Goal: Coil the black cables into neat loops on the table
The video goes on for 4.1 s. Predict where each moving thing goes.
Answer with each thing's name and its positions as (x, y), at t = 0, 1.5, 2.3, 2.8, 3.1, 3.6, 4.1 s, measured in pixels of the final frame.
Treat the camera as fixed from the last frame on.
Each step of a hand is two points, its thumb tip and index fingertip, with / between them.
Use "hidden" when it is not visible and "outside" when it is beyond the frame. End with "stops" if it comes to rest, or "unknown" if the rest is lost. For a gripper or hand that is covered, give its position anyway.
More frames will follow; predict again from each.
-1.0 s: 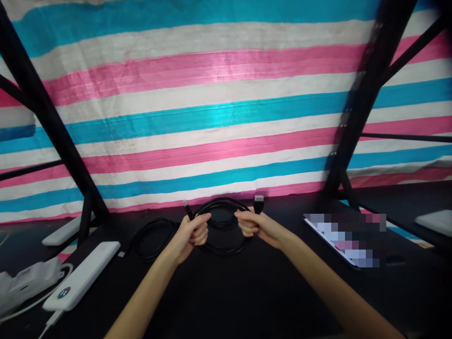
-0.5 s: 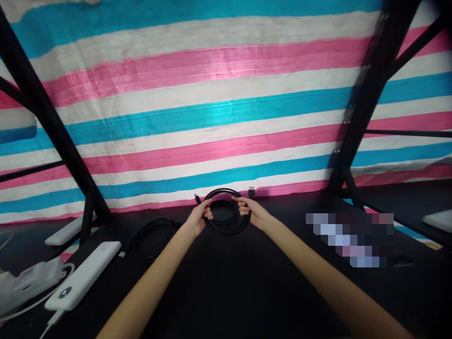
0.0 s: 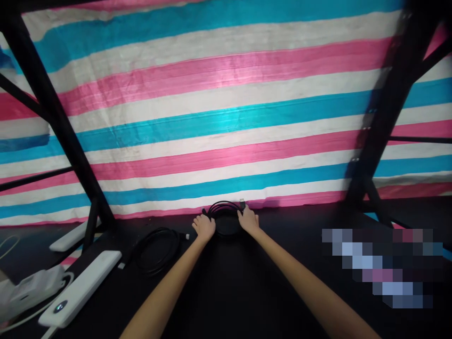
black cable with silver tips: (157, 250) (190, 181) (184, 196) (197, 198) (199, 201) (220, 195) (226, 186)
left hand: (212, 218)/(206, 217) (145, 163)/(156, 189) (129, 180)/(140, 189) (161, 188)/(161, 189) (183, 178)/(184, 180) (207, 190)/(204, 197) (206, 200)/(201, 184)
right hand: (236, 211)/(239, 208) (212, 177)/(211, 176) (291, 171)/(286, 171) (288, 171)/(286, 164) (233, 178)/(229, 173) (240, 169)/(235, 177) (248, 164)/(244, 169)

